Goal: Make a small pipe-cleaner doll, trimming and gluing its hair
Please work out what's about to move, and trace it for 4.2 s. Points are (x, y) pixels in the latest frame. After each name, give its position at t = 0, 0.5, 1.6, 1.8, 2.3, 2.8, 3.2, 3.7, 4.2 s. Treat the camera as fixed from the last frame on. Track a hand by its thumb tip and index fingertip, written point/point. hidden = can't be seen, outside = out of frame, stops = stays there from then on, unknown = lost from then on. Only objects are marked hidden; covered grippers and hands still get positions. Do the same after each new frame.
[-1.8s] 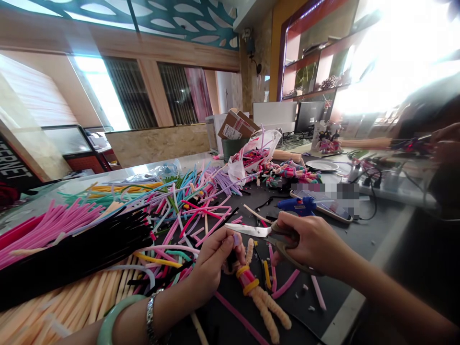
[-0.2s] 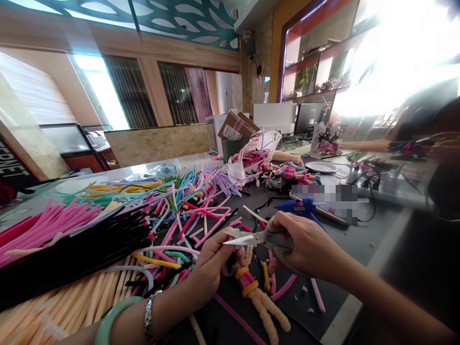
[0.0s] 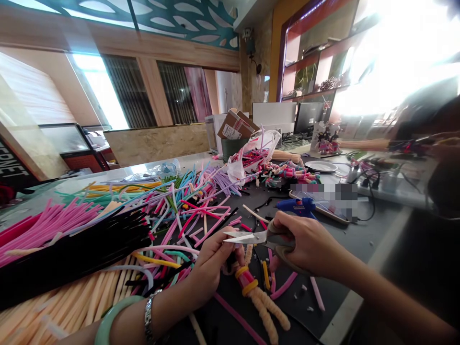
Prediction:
metal scissors with olive-grey handles: (266, 239) (275, 224) (265, 238) (265, 238) (265, 237) (264, 237) (267, 233) (286, 237) (263, 244)
left hand: (236, 239)/(240, 251) (236, 238)/(239, 251) (240, 239)/(239, 246) (239, 236)/(240, 245) (237, 236)/(239, 245) (241, 241)/(239, 248) (240, 240)/(240, 247) (234, 239)/(235, 252) (235, 245)/(234, 259)
right hand: (276, 250)/(280, 238) (271, 255)/(279, 227) (274, 251)/(273, 240) (276, 248)/(276, 241) (281, 247)/(279, 241) (271, 257)/(275, 236) (269, 255)/(276, 230) (268, 254)/(284, 240) (266, 281)/(269, 244)

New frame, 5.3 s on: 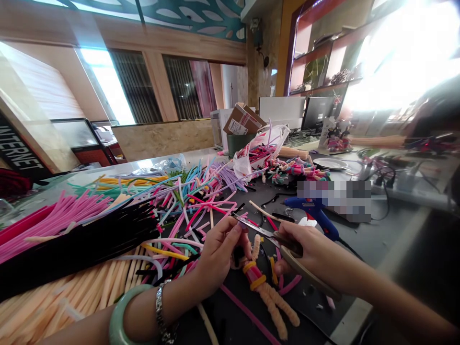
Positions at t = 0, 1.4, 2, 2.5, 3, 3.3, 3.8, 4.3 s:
right hand: (271, 264)/(289, 253) (275, 272)/(283, 241) (279, 264)/(287, 244) (278, 264)/(292, 248) (274, 260)/(293, 249) (275, 260)/(289, 248) (275, 269)/(282, 244) (271, 270)/(282, 250)

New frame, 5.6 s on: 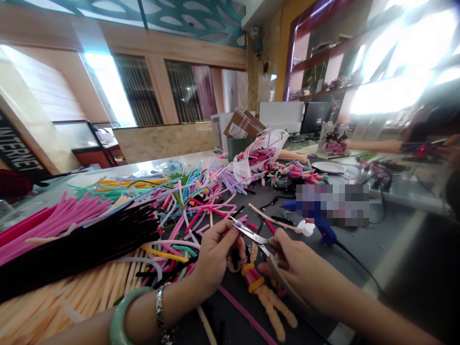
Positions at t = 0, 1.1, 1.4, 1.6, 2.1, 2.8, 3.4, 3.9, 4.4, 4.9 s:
metal scissors with olive-grey handles: (266, 245) (271, 246) (274, 252) (274, 251) (269, 241) (270, 241) (267, 240) stops
left hand: (238, 227)/(239, 240) (241, 225)/(240, 238) (242, 224)/(238, 238) (241, 224)/(237, 237) (236, 225)/(237, 233) (238, 224)/(236, 229) (239, 228)/(238, 235) (242, 233)/(241, 237) (246, 232)/(244, 238) (247, 231)/(244, 239)
right hand: (265, 261)/(272, 255) (265, 268)/(278, 263) (264, 273)/(274, 271) (263, 271)/(276, 271) (267, 261)/(274, 259) (268, 261)/(279, 260) (268, 262)/(276, 247) (264, 265)/(273, 242) stops

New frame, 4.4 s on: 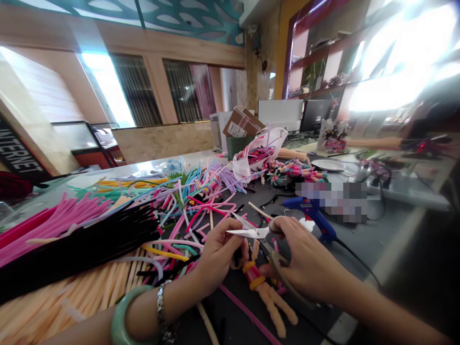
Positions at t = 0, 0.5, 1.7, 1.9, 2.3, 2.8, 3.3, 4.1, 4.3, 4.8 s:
metal scissors with olive-grey handles: (264, 237) (265, 236) (279, 236) (294, 249) (300, 256) (298, 257) (293, 250) (285, 247) (281, 249) (279, 253)
left hand: (245, 230)/(244, 236) (246, 229)/(244, 237) (235, 228)/(238, 241) (237, 229)/(239, 241) (238, 235)/(239, 246) (240, 236)/(242, 249) (240, 225)/(241, 238) (238, 222)/(238, 236) (241, 225)/(240, 238) (245, 226)/(243, 243)
right hand: (263, 262)/(272, 240) (264, 264)/(273, 240) (280, 262)/(293, 251) (298, 283)/(311, 265) (305, 287)/(315, 275) (303, 289)/(317, 277) (294, 276)/(311, 269) (287, 293)/(288, 253) (284, 294)/(283, 259) (282, 299)/(279, 264)

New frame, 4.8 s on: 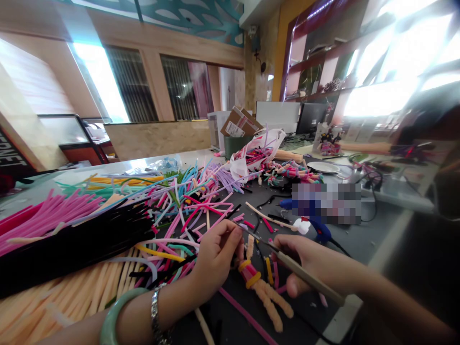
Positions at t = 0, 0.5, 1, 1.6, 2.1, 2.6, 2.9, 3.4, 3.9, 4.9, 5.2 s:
metal scissors with olive-grey handles: (277, 253) (278, 249) (277, 250) (278, 251) (277, 251) (278, 250) (278, 249) (277, 247) (280, 247) (278, 233) (277, 215)
left hand: (244, 227)/(241, 243) (243, 225)/(241, 235) (243, 225)/(241, 234) (246, 227)/(244, 239) (246, 227)/(244, 239) (245, 229)/(243, 236) (244, 229)/(242, 236) (243, 228)/(242, 234) (241, 227)/(243, 235) (244, 225)/(241, 233) (252, 231)/(247, 238)
right hand: (281, 300)/(277, 264) (275, 281)/(279, 264) (276, 284)/(280, 264) (279, 294)/(275, 260) (275, 291)/(274, 257) (279, 286)/(285, 263) (276, 279)/(285, 263) (276, 276)/(288, 263) (279, 277)/(291, 263) (268, 253)/(275, 245) (258, 238)/(263, 232)

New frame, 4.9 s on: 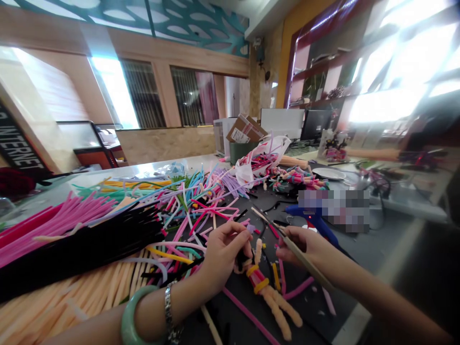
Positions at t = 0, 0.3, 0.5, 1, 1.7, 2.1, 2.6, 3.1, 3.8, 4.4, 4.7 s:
metal scissors with olive-grey handles: (285, 239) (284, 220) (276, 220) (274, 226) (281, 219) (280, 225) (279, 226) (286, 219) (265, 230) (261, 237) (262, 238)
left hand: (251, 230)/(248, 237) (260, 236)/(255, 243) (260, 236)/(255, 242) (261, 239)/(255, 242) (256, 236)/(252, 243) (256, 234)/(252, 240) (264, 242)/(258, 246) (261, 239)/(256, 246) (242, 224)/(240, 232) stops
right hand: (275, 258)/(282, 250) (265, 242)/(271, 237) (259, 240)/(266, 233) (261, 246)/(267, 237) (265, 239)/(272, 231) (265, 243)/(270, 235) (267, 247)/(270, 239) (269, 236)/(277, 231) (265, 273)/(268, 236) (263, 285)/(267, 244) (264, 286)/(268, 248)

